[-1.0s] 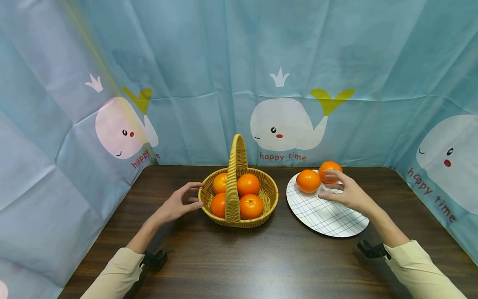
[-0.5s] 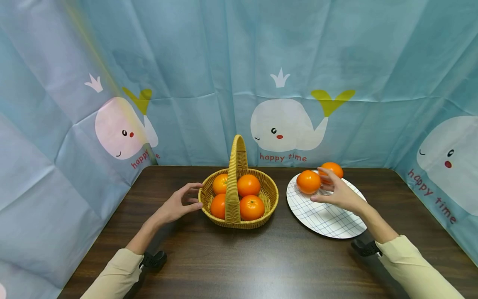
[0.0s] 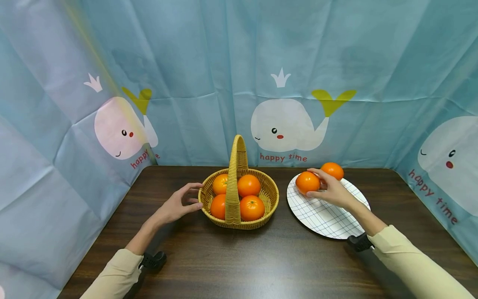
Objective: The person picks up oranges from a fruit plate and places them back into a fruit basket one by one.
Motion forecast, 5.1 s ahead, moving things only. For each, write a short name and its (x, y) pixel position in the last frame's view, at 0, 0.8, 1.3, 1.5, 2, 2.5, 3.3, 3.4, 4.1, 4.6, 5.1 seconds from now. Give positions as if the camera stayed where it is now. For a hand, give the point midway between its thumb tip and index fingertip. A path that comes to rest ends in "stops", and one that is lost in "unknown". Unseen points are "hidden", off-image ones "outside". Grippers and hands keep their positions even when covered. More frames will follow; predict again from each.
orange: (308, 183) (312, 183) (312, 181) (309, 180) (301, 177) (292, 176) (275, 178) (273, 178) (258, 182) (253, 183) (245, 185)
right hand: (304, 183) (309, 185) (310, 183) (307, 181) (299, 178) (290, 176) (273, 178) (271, 178) (256, 183) (249, 183) (251, 181)

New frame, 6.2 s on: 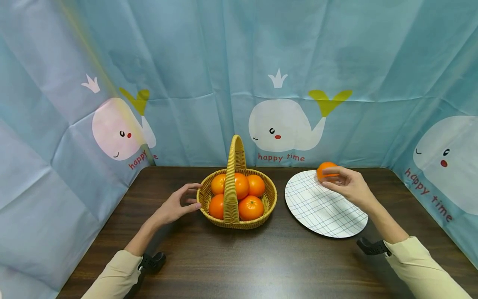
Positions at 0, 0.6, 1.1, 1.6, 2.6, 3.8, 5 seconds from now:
orange: (328, 173) (328, 173) (328, 173) (328, 173) (328, 174) (304, 172) (278, 175)
right hand: (321, 180) (343, 175) (339, 170) (325, 168) (325, 172) (301, 171) (274, 174)

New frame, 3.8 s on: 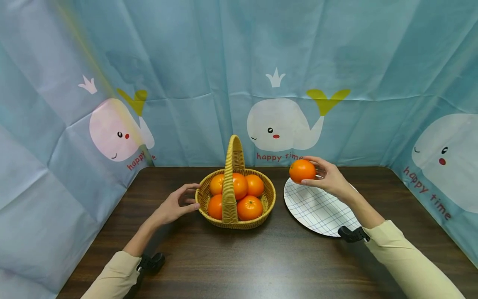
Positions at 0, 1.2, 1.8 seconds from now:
orange: (302, 172) (276, 175) (268, 182)
right hand: (300, 170) (273, 174) (264, 181)

